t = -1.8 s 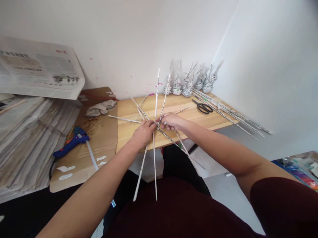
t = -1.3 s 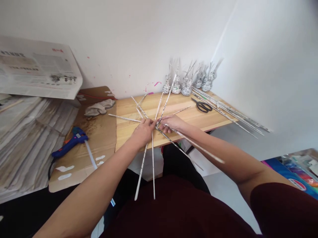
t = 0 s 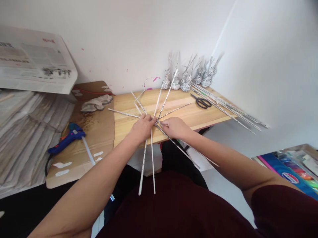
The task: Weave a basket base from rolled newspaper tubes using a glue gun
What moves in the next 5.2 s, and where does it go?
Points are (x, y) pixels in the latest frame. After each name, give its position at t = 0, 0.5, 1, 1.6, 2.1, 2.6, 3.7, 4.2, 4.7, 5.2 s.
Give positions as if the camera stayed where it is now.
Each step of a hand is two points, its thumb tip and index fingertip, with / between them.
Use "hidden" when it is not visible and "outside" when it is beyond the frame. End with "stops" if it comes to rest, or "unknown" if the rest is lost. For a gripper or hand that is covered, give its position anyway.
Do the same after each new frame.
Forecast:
woven newspaper-tube basket base with spokes: (157, 122) (155, 124) (154, 124) (152, 125) (153, 124) (152, 123) (150, 123) stops
left hand: (149, 125)/(156, 118) (153, 125)/(156, 121) (151, 125)/(155, 123) (151, 127)/(155, 125) (152, 126)/(155, 126) unknown
right hand: (162, 126)/(161, 128) (157, 129)/(159, 132) (152, 136)/(150, 131) (148, 137)/(147, 133) (147, 142)/(145, 132) (154, 117)/(147, 116) (153, 120)/(146, 119) (149, 122)/(147, 121) stops

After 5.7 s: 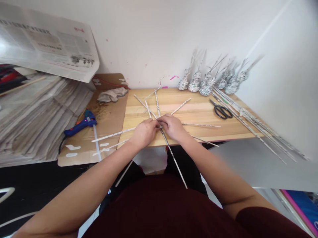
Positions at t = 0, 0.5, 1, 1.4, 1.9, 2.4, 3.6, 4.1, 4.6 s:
left hand: (157, 128)/(158, 127) (160, 127)/(161, 126) (160, 128)/(160, 128) (160, 126)/(159, 127) (159, 129)/(160, 128) (158, 126)/(158, 127) (130, 149)/(138, 146) (134, 139)/(132, 132) (136, 133)/(139, 134)
right hand: (162, 122)/(156, 122) (164, 122)/(159, 126) (163, 123)/(156, 123) (163, 122)/(156, 124) (161, 123)/(155, 123) (163, 121)/(156, 123) (157, 123)/(155, 123) stops

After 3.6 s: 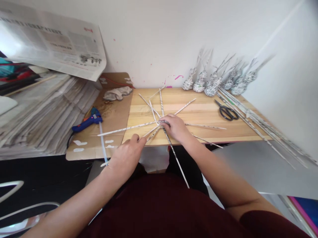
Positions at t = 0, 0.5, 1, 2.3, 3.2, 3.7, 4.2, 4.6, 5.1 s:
left hand: (134, 147)/(141, 144) (138, 137)/(136, 130) (140, 131)/(143, 132) (155, 125)/(155, 125) (158, 124)/(158, 126) (159, 125)/(158, 128) (158, 127)/(157, 129) (154, 125)/(154, 124) (155, 123)/(154, 124)

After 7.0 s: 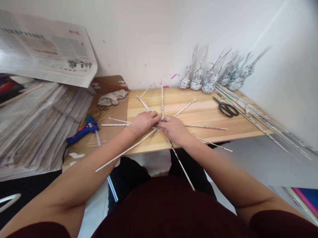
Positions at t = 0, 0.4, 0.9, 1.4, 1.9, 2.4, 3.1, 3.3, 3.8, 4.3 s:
left hand: (157, 123)/(157, 122) (150, 125)/(149, 125) (152, 121)/(152, 121) (151, 120)/(153, 122) (152, 120)/(152, 120) (152, 126)/(155, 124) (169, 146)/(163, 127) (170, 146)/(163, 126) (173, 146)/(165, 128) (174, 150)/(165, 131)
right hand: (160, 127)/(155, 127) (160, 127)/(156, 127) (160, 127)/(155, 125) (159, 127)/(157, 128) (159, 128)/(155, 127) (159, 127)/(155, 127) (165, 131)/(160, 134) (169, 130)/(161, 132) (159, 118)/(157, 119) (152, 119)/(153, 118)

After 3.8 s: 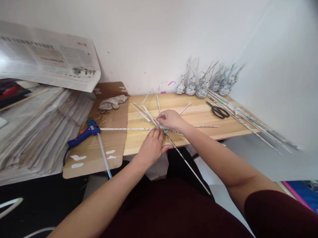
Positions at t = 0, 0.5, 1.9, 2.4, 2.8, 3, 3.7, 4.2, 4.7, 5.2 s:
left hand: (173, 146)/(165, 129) (174, 149)/(164, 132) stops
right hand: (159, 120)/(157, 121) (152, 121)/(153, 120) (160, 126)/(158, 126) (159, 125)/(158, 126) (156, 123)/(157, 125) (154, 125)/(156, 124) (162, 123)/(162, 124) (162, 120)/(163, 121) (164, 118)/(162, 119) (164, 121)/(163, 122)

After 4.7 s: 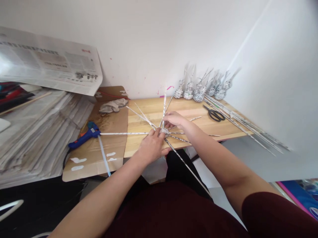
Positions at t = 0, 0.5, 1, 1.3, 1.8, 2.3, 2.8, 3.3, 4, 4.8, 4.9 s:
right hand: (163, 120)/(162, 122) (163, 124)/(162, 125) (166, 125)/(165, 127) (167, 127)/(167, 128) (165, 124)/(165, 126) (167, 127)/(165, 128) (162, 125)/(164, 127) (163, 123)/(165, 123) (156, 125)/(157, 124) (160, 126)/(157, 126) (160, 126)/(157, 126)

